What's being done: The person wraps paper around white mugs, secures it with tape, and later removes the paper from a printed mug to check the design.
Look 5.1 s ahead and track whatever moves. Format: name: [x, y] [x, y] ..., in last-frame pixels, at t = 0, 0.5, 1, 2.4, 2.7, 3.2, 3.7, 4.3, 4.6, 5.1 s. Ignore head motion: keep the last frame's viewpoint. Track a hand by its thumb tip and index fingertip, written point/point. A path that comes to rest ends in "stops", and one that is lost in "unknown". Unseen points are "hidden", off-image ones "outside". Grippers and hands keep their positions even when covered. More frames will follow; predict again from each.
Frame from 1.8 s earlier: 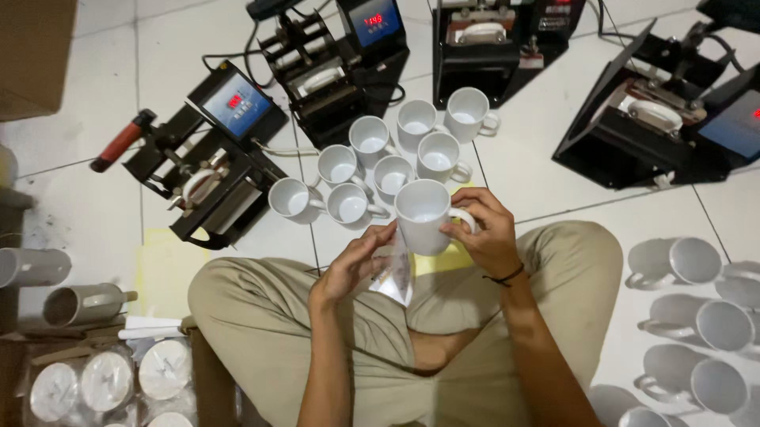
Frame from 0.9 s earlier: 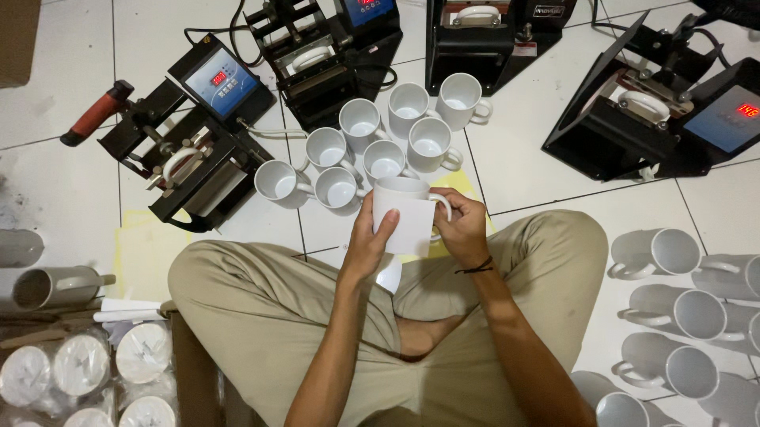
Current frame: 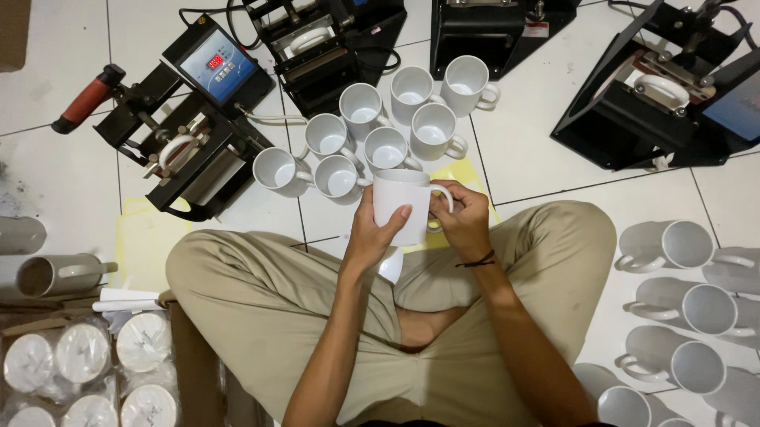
white ceramic mug: [403, 203] [405, 203] [379, 207] [373, 217] [372, 215] [367, 215] [376, 215] stops
white transfer paper strip: [400, 212] [402, 211] [372, 216] [364, 226] [362, 224] [357, 225] [364, 222] stops
left hand: [411, 213]/[392, 195] [425, 222]/[406, 199] [399, 225]/[378, 199] [385, 236]/[388, 203] [388, 238]/[381, 204] [387, 240]/[373, 202] [388, 237]/[382, 202] [390, 234]/[380, 202] [398, 224]/[389, 197] [373, 217]/[371, 199]
right hand: [424, 203]/[440, 220] [429, 205]/[448, 220] [401, 239]/[412, 199] [386, 249]/[399, 213] [388, 246]/[397, 210] [388, 244]/[393, 208] [388, 246]/[398, 213] [394, 242]/[406, 207] [385, 250]/[399, 222] [390, 246]/[399, 223]

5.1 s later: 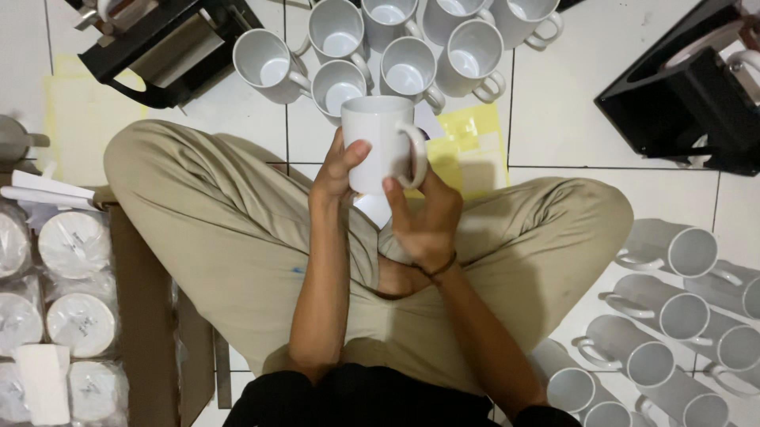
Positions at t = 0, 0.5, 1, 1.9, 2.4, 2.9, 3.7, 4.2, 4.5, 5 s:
white ceramic mug: [380, 142] [377, 152] [383, 150] [376, 138] [374, 146] [363, 133] [368, 130] stops
left hand: [378, 148]/[376, 124] [373, 172]/[387, 135] [373, 172]/[390, 132] [412, 156]/[393, 133] [405, 159]/[393, 147] [398, 152]/[371, 134] [391, 148]/[381, 124] stops
right hand: [392, 189]/[407, 163] [382, 199]/[409, 161] [390, 199]/[416, 162] [382, 180]/[412, 136] [384, 181]/[401, 142] [494, 146]/[507, 132] [464, 143]/[489, 136] [469, 139]/[482, 139] stops

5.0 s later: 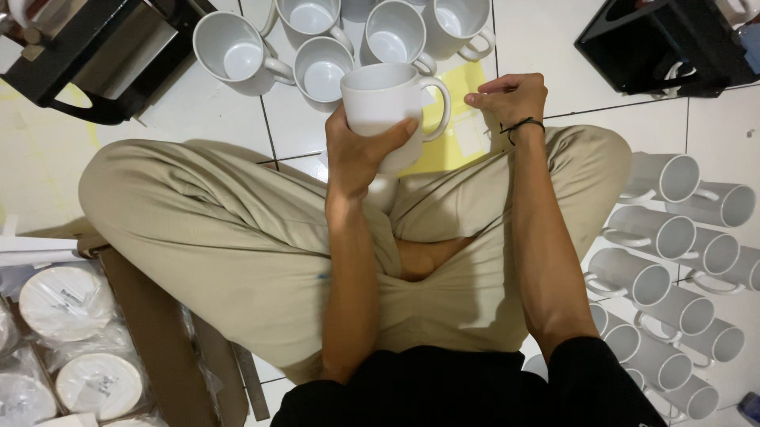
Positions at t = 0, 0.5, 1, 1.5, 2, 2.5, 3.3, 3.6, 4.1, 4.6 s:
white ceramic mug: [384, 113] [383, 111] [374, 107] [370, 108] [366, 104] [369, 106] [365, 106] stops
white transfer paper strip: [382, 121] [382, 118] [373, 116] [370, 115] [367, 112] [369, 116] [365, 117] stops
small piece of tape: hidden hidden [487, 96] [516, 94] [527, 82] [433, 120] [418, 115] [415, 112] [416, 107] [412, 116]
left hand: [413, 129]/[392, 104] [416, 126]/[390, 100] [417, 122]/[384, 104] [412, 123]/[375, 107] [413, 121]/[373, 104] [413, 125]/[379, 108] [404, 132]/[372, 111] [405, 134]/[373, 110] [405, 135]/[371, 106] [402, 153]/[371, 104]
right hand: [465, 103]/[481, 99] [468, 104]/[481, 102] [503, 94]/[493, 99] [525, 90]/[521, 92] [542, 79]/[543, 75] [441, 135]/[457, 92] [410, 130]/[414, 88] [411, 134]/[417, 79] [403, 121]/[445, 70] [387, 132]/[444, 78]

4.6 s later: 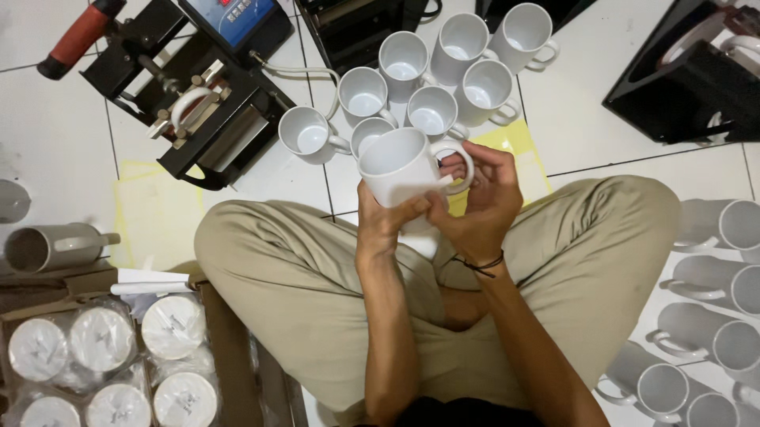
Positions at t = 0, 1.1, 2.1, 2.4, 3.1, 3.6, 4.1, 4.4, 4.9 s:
white ceramic mug: [403, 174] [399, 174] [403, 172] [396, 176] [323, 389] [313, 417] [312, 423] [329, 413] [350, 394]
white transfer paper strip: [404, 185] [399, 183] [403, 181] [396, 184] [339, 358] [331, 385] [332, 392] [347, 380] [374, 369]
small piece of tape: hidden hidden hidden hidden [435, 295] [413, 395] [400, 408] [413, 387] [416, 374]
left hand: [439, 211]/[412, 173] [425, 190]/[400, 171] [432, 188]/[410, 169] [421, 194]/[400, 171] [294, 347]/[330, 332] [283, 360]/[331, 361] [292, 376]/[347, 370] [336, 366]/[374, 363] [341, 354]/[381, 341]
right hand: [425, 194]/[469, 151] [502, 153]/[516, 122] [549, 163]/[532, 170] [581, 154]/[572, 159] [484, 336]/[463, 303] outside/[429, 411] outside/[420, 422] [390, 375]/[401, 345] outside/[405, 322]

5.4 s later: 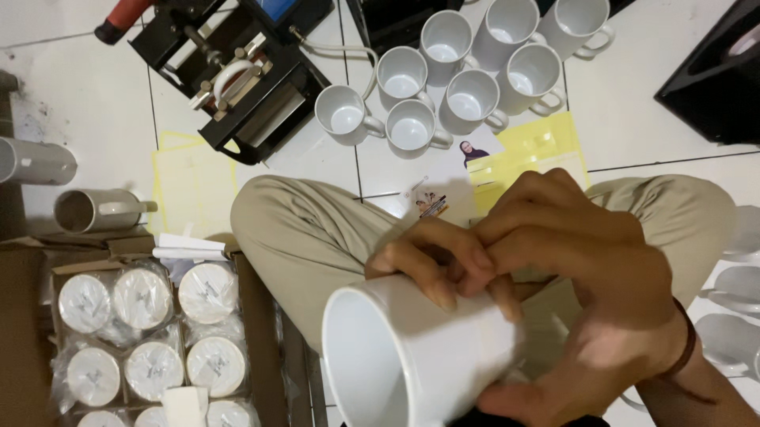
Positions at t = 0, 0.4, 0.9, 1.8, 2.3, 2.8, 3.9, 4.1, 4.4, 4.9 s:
white ceramic mug: [418, 351] [454, 340] [606, 230] [612, 75] [586, 71] [576, 69] [576, 69] [576, 69] [576, 69] hidden
white transfer paper strip: [442, 330] [491, 310] [564, 232] [595, 97] [576, 94] [571, 92] [571, 92] hidden hidden hidden
left hand: [407, 309]/[444, 307] [461, 298]/[506, 287] [615, 278]/[602, 195] [548, 195]/[542, 167] [544, 185]/[542, 169] [513, 184]/[518, 171] [440, 190]/[440, 188] [430, 189]/[427, 181] [404, 228]/[391, 211] outside
right hand: [476, 413]/[471, 285] [520, 390]/[523, 266] [636, 232]/[655, 255] [641, 78]/[647, 94] [612, 70]/[615, 83] [641, 91]/[643, 100] [497, 183]/[514, 168] [484, 184]/[508, 165] [489, 166]/[502, 153] outside

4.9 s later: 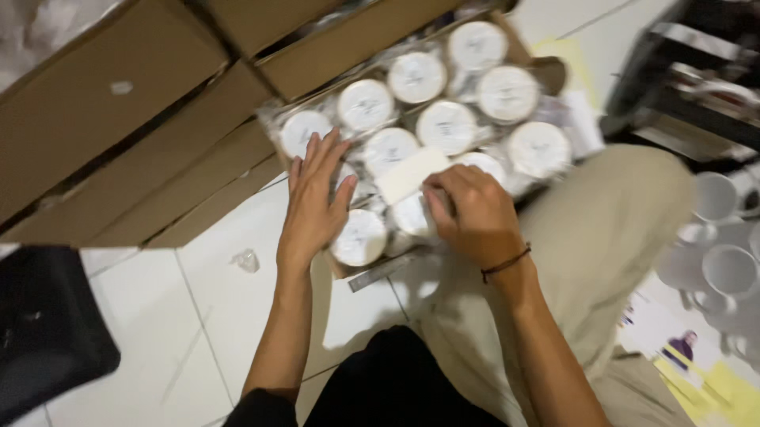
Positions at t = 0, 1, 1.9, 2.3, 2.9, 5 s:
white ceramic mug: [359, 237] [353, 243] [355, 225] [364, 276] [465, 325] outside
clear plastic bag: [359, 237] [353, 243] [363, 226] [363, 268] [453, 319] [421, 243]
left hand: [353, 188]/[350, 152] [317, 180]/[324, 151] [346, 239]/[325, 206] [345, 302]/[340, 220] [425, 305]/[445, 306] [415, 255]/[416, 258]
right hand: [432, 202]/[430, 192] [382, 222]/[380, 216] [419, 217]/[444, 154] [391, 266]/[407, 254] [507, 364]/[526, 338] outside

